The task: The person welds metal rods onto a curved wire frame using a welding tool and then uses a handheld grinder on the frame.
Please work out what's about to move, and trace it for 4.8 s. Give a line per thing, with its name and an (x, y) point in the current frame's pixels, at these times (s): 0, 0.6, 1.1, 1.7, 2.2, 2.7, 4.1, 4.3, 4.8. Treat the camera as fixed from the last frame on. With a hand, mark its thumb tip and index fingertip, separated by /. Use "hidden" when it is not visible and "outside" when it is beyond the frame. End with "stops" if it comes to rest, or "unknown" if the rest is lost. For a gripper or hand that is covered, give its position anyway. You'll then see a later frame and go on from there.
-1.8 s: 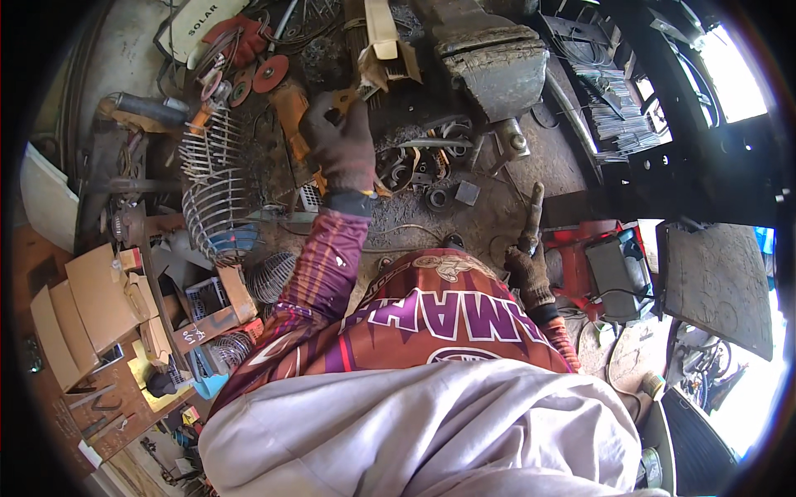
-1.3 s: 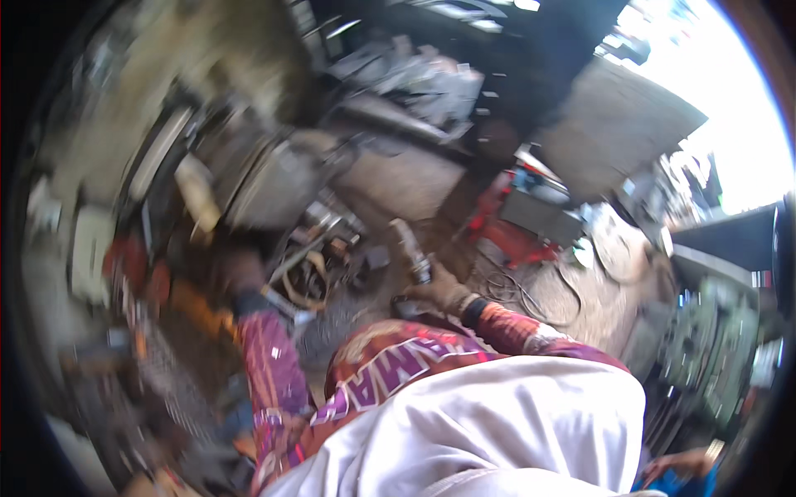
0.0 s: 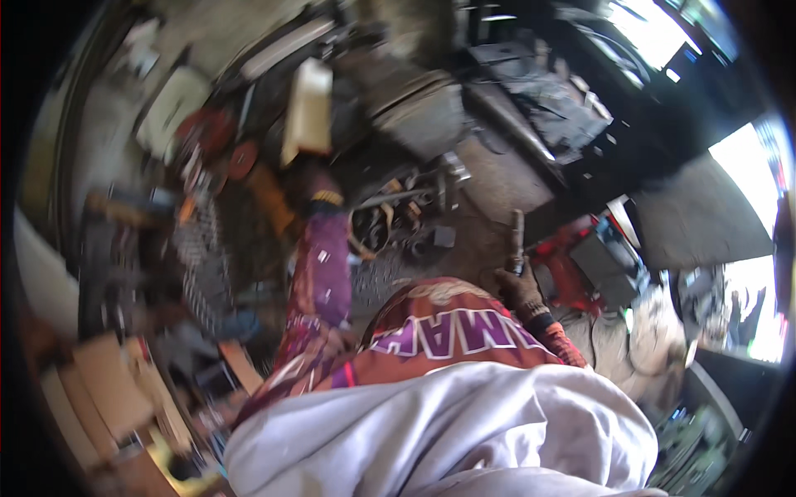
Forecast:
welding electrode holder: (516, 244) (509, 240) (508, 242) (512, 240) (496, 239) (487, 251) (359, 351) (355, 352) (363, 345)
long cardboard electrode box: (308, 109) (304, 118) (301, 118) (315, 140) stops
long welding electrode: hidden hidden hidden hidden hidden (328, 244) (228, 356) (229, 361) (233, 363)
left hand: (320, 155)/(312, 161) (314, 153)/(308, 150) (301, 156)/(292, 150) (317, 220)/(315, 223) (332, 180)/(322, 179) (342, 260)/(343, 255) (239, 349)/(248, 333) (246, 353)/(245, 336) (245, 353)/(251, 333)
right hand: (497, 272)/(509, 261) (494, 267)/(503, 258) (494, 270)/(503, 259) (498, 267)/(503, 259) (486, 268)/(494, 255) (484, 299)/(479, 278) (364, 410)/(361, 370) (364, 410)/(358, 373) (369, 403)/(363, 369)

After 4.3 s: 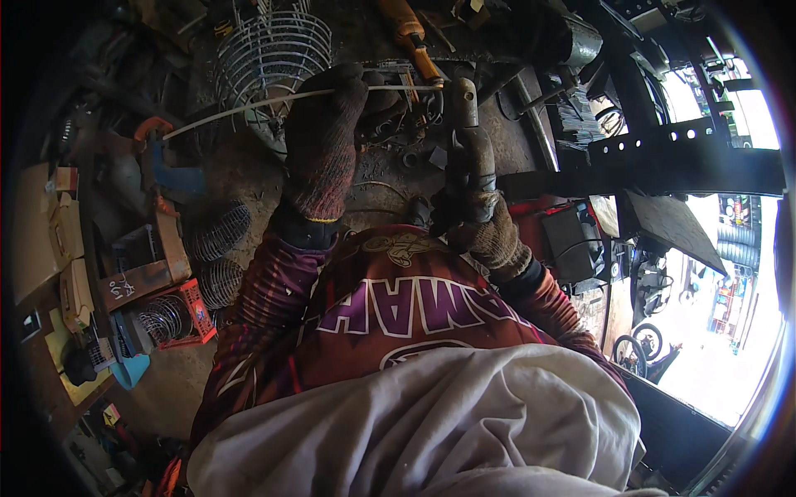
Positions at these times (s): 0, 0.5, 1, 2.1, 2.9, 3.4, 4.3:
welding electrode holder: (473, 155) (472, 156) (474, 160) (543, 148) (537, 118) (525, 115) (489, 139)
long welding electrode: (298, 96) (300, 102) (302, 108) (499, 39) (468, 22) (459, 26) (436, 49)
short metal rod: hidden hidden hidden hidden hidden (365, 138) (266, 98)
left hand: (357, 85)/(360, 71) (356, 84)/(371, 72) (366, 90)/(378, 74) (388, 158)/(382, 149) (366, 58)/(356, 58) (372, 148)/(372, 145) (259, 131)/(253, 116)
right hand: (443, 233)/(444, 189) (437, 233)/(442, 191) (440, 236)/(444, 194) (519, 150)/(499, 144) (513, 131)/(508, 121) (509, 122)/(499, 117) (463, 147)/(459, 139)

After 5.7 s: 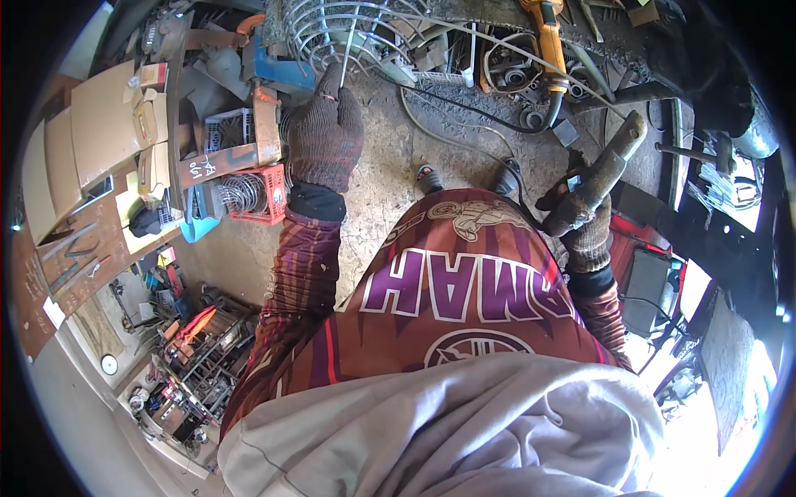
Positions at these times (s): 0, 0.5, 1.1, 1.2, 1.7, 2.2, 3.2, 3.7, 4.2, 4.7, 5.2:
welding electrode holder: (595, 180) (590, 178) (608, 185) (627, 185) (539, 49) (264, 200) (275, 203) (278, 193) (281, 200) (280, 190) (276, 193)
long welding electrode: (522, 52) (514, 56) (556, 49) (581, 32) hidden hidden hidden hidden hidden hidden hidden
short metal rod: (347, 55) (348, 50) (343, 52) (345, 53) (327, 77) (304, 112) (312, 143) (313, 142) (310, 153) stops
metal chipping hammer: hidden hidden hidden hidden hidden hidden hidden (454, 24) (435, 3) (419, 22) (412, 14)
left hand: (348, 92)/(336, 62) (351, 88)/(338, 61) (343, 89)/(335, 67) (341, 88)/(336, 66) (386, 151)/(392, 120) (383, 195)/(349, 154) (370, 217)/(343, 183) (369, 210)/(346, 174) (360, 215)/(339, 184) stops
right hand: (562, 185)/(568, 174) (555, 189)/(565, 179) (568, 190)/(580, 170) (578, 183)/(592, 161) (494, 145)/(510, 71) outside unknown

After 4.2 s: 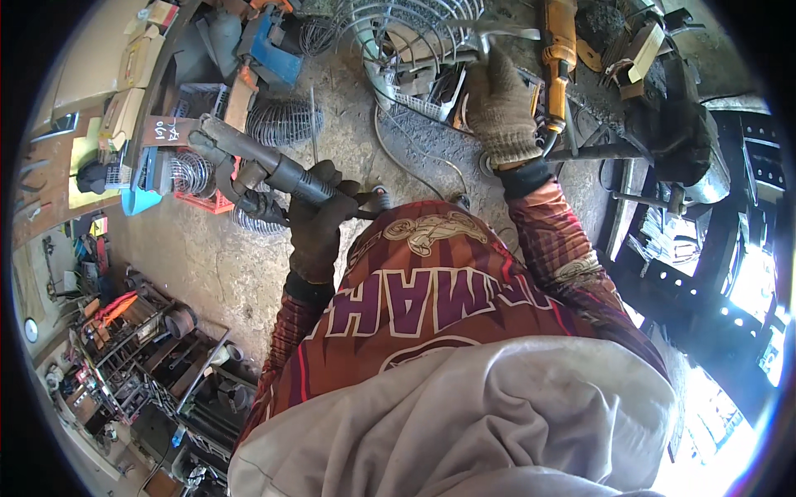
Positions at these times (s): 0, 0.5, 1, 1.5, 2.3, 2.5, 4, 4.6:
welding electrode holder: (267, 165) (270, 155) (265, 156) (264, 148) (499, 85) (590, 116) (593, 209) (578, 207)
long welding electrode: hidden hidden hidden hidden hidden hidden (529, 96) (514, 105)
short metal rod: (313, 125) (318, 119) (314, 119) (321, 111) (413, 106) (439, 107) (393, 34) (392, 36)
metal chipping hammer: (481, 31) (461, 41) (458, 33) (610, 55) (596, 99) stops
left hand: (346, 200)/(329, 167) (347, 196)/(330, 161) (346, 197)/(327, 162) (350, 197)/(332, 155) (477, 185)/(474, 148) (437, 157)/(432, 133) (365, 80)/(368, 53) (361, 79)/(370, 51)
right hand: (468, 64)/(476, 47) (454, 75)/(465, 54) (457, 71)/(467, 51) (603, 68)/(609, 58) (485, 142)/(490, 102) (570, 148)/(563, 117) (568, 198)/(622, 182) (553, 200)/(600, 177)

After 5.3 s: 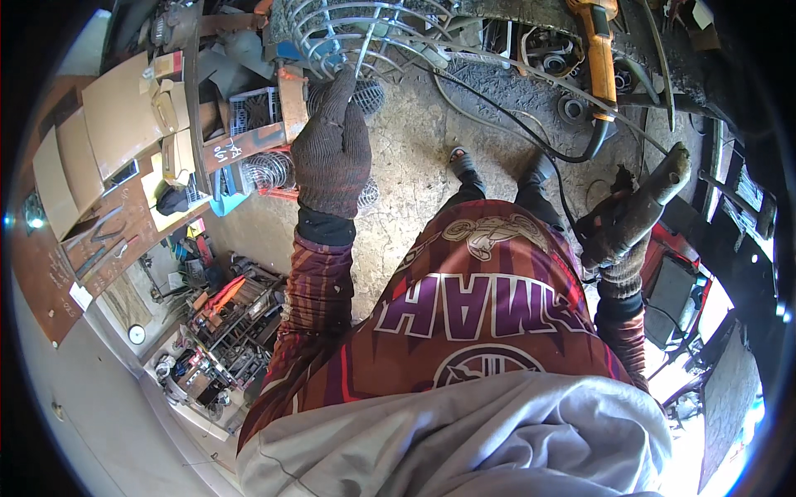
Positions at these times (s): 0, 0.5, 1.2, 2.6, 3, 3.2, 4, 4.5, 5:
welding electrode holder: (638, 211) (636, 217) (641, 208) (646, 193) (645, 239) (650, 228) (638, 218) (637, 218) (648, 226)
long welding electrode: (547, 76) (545, 79) (549, 72) (544, 54) (591, 114) (566, 81) (554, 85) (552, 84) (571, 79)
left hand: (351, 110)/(348, 73) (351, 109)/(349, 73) (354, 108)/(350, 73) (355, 107)/(348, 72) (357, 103)/(352, 73) (354, 103)/(351, 72) (349, 112)/(345, 95) (355, 112)/(347, 111) (353, 102)/(347, 68)
right hand: (601, 208)/(628, 183) (595, 216)/(614, 194) (602, 217)/(617, 193) (613, 208)/(619, 185) (631, 218)/(667, 196) (609, 221)/(658, 185) (598, 228)/(615, 198) (596, 228)/(613, 198) (596, 210)/(615, 195)

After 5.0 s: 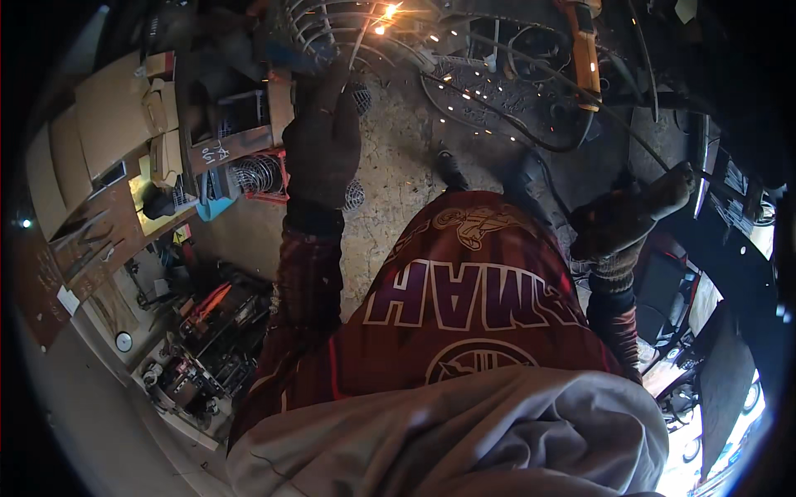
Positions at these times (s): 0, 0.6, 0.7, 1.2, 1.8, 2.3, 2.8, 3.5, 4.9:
welding electrode holder: (637, 217) (624, 209) (623, 208) (623, 206) (626, 209) (620, 206) (617, 207) (622, 211) (637, 226)
long welding electrode: (560, 78) (535, 77) (534, 76) (533, 77) (534, 76) (533, 79) (529, 79) (540, 80) (563, 68)
left hand: (349, 96)/(345, 63) (347, 97)/(343, 66) (346, 96)/(342, 68) (347, 103)/(341, 105) (347, 98)/(348, 61) (345, 97)/(340, 67) (341, 101)/(338, 69) (351, 97)/(348, 66) (357, 102)/(350, 68)
right hand: (585, 204)/(603, 188) (576, 215)/(591, 197) (576, 215)/(591, 197) (581, 212)/(593, 191) (583, 204)/(600, 183) (574, 216)/(593, 189) (582, 211)/(594, 186) (577, 214)/(598, 188) (586, 211)/(612, 187)

